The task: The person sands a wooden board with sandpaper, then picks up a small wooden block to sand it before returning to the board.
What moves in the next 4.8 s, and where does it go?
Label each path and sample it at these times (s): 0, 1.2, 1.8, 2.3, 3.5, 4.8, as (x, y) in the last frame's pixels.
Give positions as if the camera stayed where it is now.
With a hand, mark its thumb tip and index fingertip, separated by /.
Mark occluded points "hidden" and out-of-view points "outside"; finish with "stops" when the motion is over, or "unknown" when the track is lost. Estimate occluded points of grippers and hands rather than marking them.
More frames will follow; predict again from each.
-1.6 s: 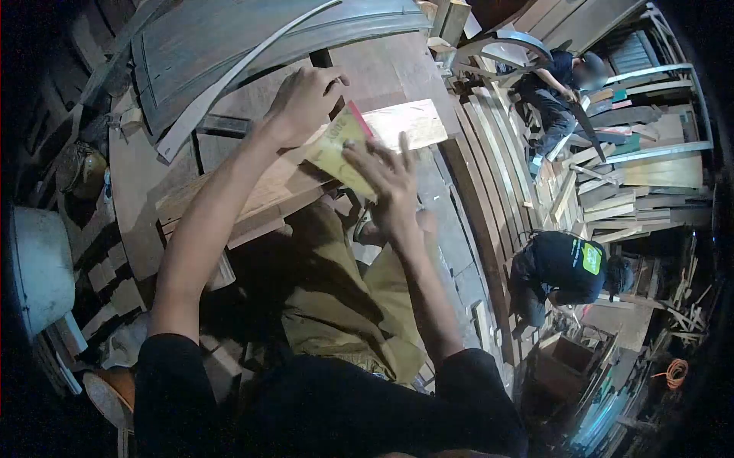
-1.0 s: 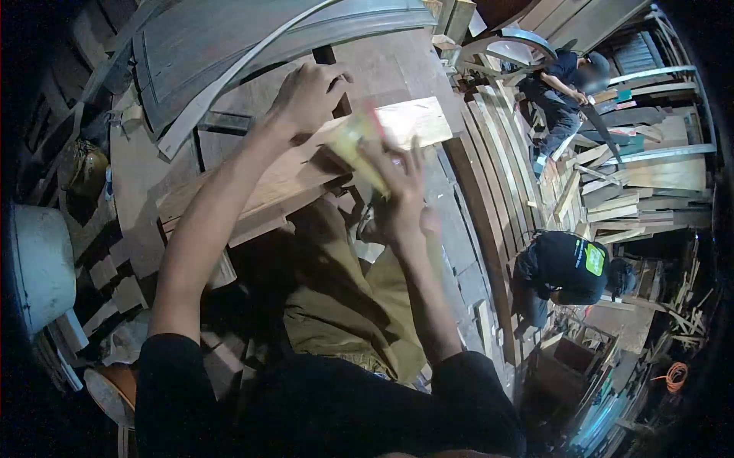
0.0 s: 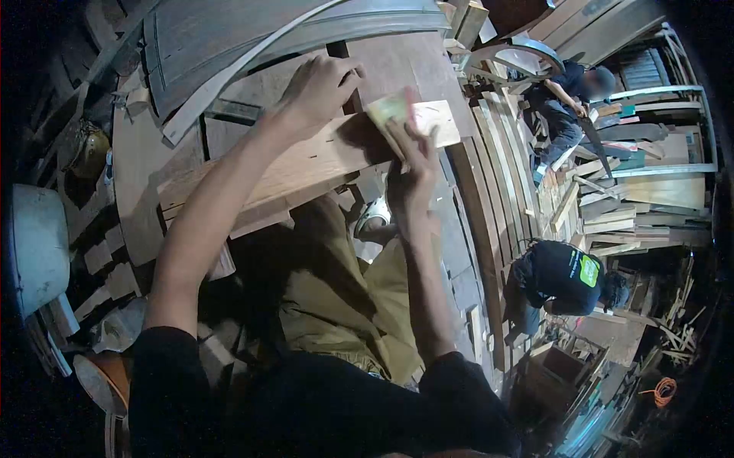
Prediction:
yellow sandpaper with pink edge: (397, 124) (377, 127) (381, 142) (366, 142) (362, 147) (384, 129)
right hand: (397, 156)/(391, 125) (400, 158)/(388, 128) (408, 160)/(398, 136) (398, 162)/(389, 136) (386, 175)/(374, 146) (390, 163)/(387, 131)

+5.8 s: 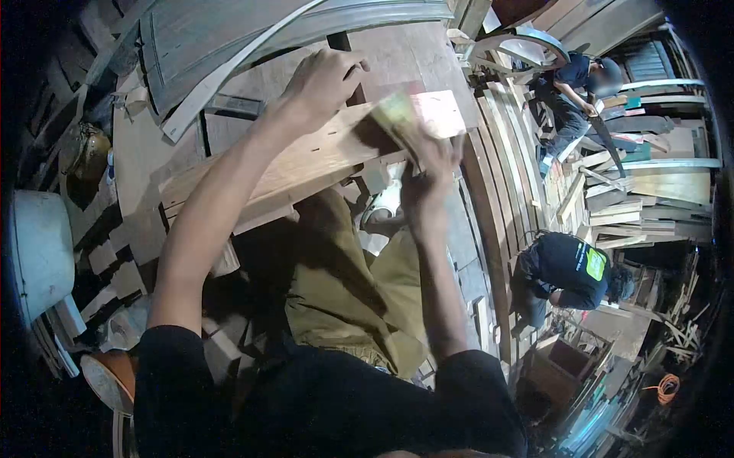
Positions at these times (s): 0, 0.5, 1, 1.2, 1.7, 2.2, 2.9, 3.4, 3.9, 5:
yellow sandpaper with pink edge: (399, 119) (351, 141) (375, 119) (330, 149) (263, 147) (243, 172) (180, 189) (169, 197) (200, 208) (177, 212)
left hand: (360, 72)/(364, 70) (359, 66)/(362, 64) (343, 23)/(353, 19) (350, 138)/(338, 119) (226, 192)/(257, 149) (250, 212)/(254, 164) (192, 235)/(190, 185) (193, 256)/(192, 206) (209, 249)/(197, 209) (202, 250)/(177, 214)
right hand: (411, 156)/(402, 131) (386, 162)/(375, 136) (387, 157)/(384, 121) (337, 185)/(318, 160) (371, 155)/(378, 105) (373, 94)/(380, 87) (370, 94)/(377, 90) (371, 93)/(376, 90) (375, 94)/(377, 90) (368, 95)/(371, 87)

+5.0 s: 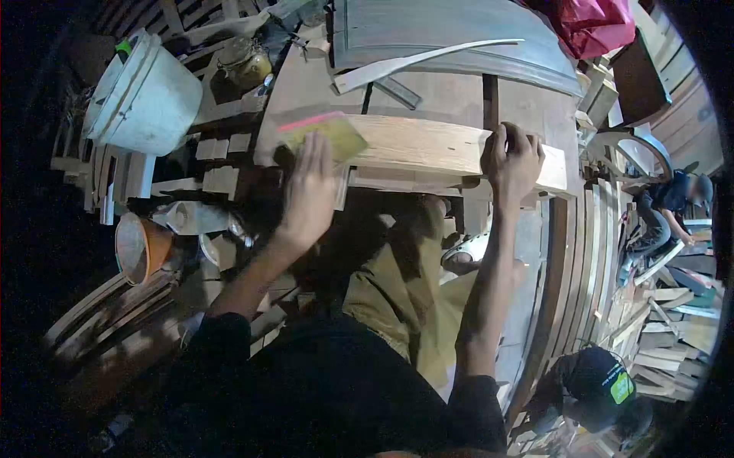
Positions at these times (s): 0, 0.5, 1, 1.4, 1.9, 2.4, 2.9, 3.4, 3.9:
yellow sandpaper with pink edge: (322, 137) (321, 121) (351, 119) (388, 149) (385, 132) (385, 131) (404, 134) (430, 163) (427, 164)
left hand: (323, 177)/(322, 138) (330, 166)/(328, 127) (351, 155)/(354, 117) (372, 186)/(388, 149) (378, 168)/(393, 137) (369, 164)/(383, 130) (383, 165)/(400, 133) (396, 190)/(425, 162) (397, 186)/(425, 161)

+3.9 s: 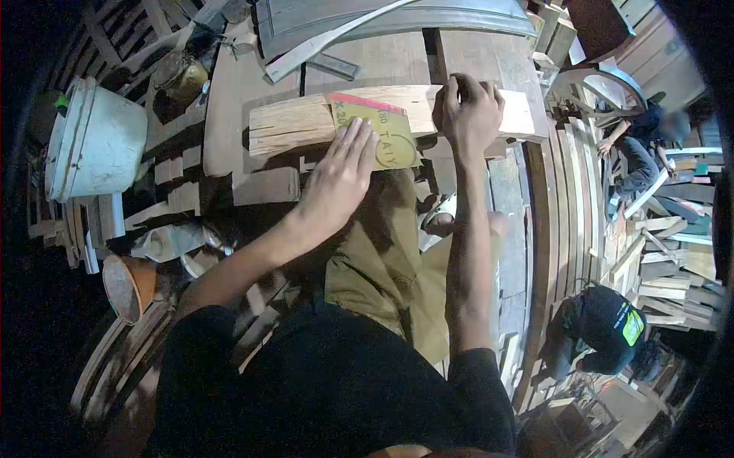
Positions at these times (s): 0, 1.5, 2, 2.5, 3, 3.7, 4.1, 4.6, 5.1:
yellow sandpaper with pink edge: (374, 133) (266, 123) (307, 134) (358, 145) (385, 129) (371, 105) (333, 114) (289, 113) (303, 144)
left hand: (347, 164)/(371, 130) (255, 170)/(260, 128) (280, 170)/(291, 127) (335, 181)/(355, 146) (369, 163)/(379, 126) (357, 139)/(364, 103) (315, 154)/(321, 116) (278, 156)/(281, 112) (273, 180)/(288, 137)

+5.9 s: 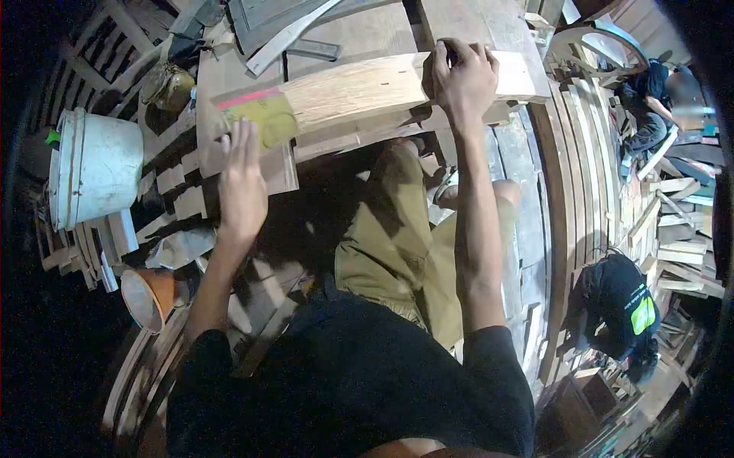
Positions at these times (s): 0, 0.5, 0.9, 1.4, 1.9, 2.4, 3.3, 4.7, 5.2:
yellow sandpaper with pink edge: (257, 120) (297, 128) (292, 106) (345, 121) (330, 90) (374, 96) (385, 89) (300, 112) (308, 119)
left hand: (247, 169)/(249, 122) (273, 172)/(282, 122) (276, 150)/(282, 106) (316, 156)/(330, 115) (313, 131)/(325, 91) (344, 132)/(359, 96) (355, 127)/(367, 90) (294, 153)/(290, 123) (287, 152)/(320, 106)

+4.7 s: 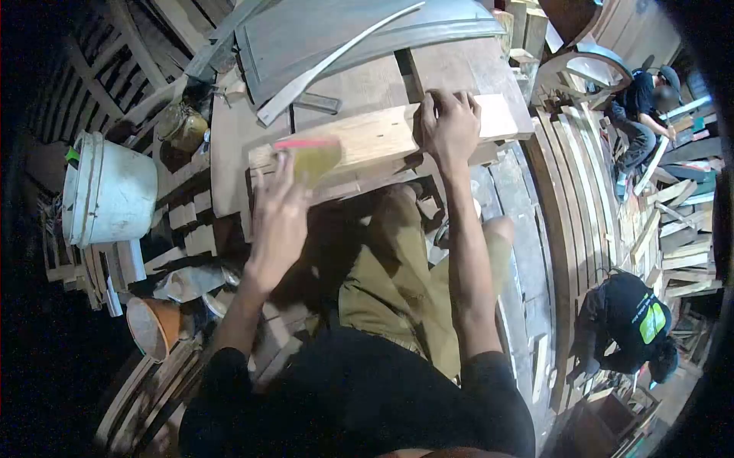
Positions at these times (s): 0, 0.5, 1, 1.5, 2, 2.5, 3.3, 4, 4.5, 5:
yellow sandpaper with pink edge: (307, 161) (314, 168) (283, 157) (309, 158) (297, 151) (297, 162) (300, 163) (302, 158) (291, 147) (321, 158)
left hand: (302, 198)/(299, 171) (296, 197)/(324, 157) (277, 186)/(287, 149) (306, 187)/(315, 150) (298, 180)/(302, 143) (295, 194)/(295, 159) (298, 192)/(297, 159) (302, 186)/(303, 154) (290, 176)/(291, 140) (317, 190)/(321, 156)

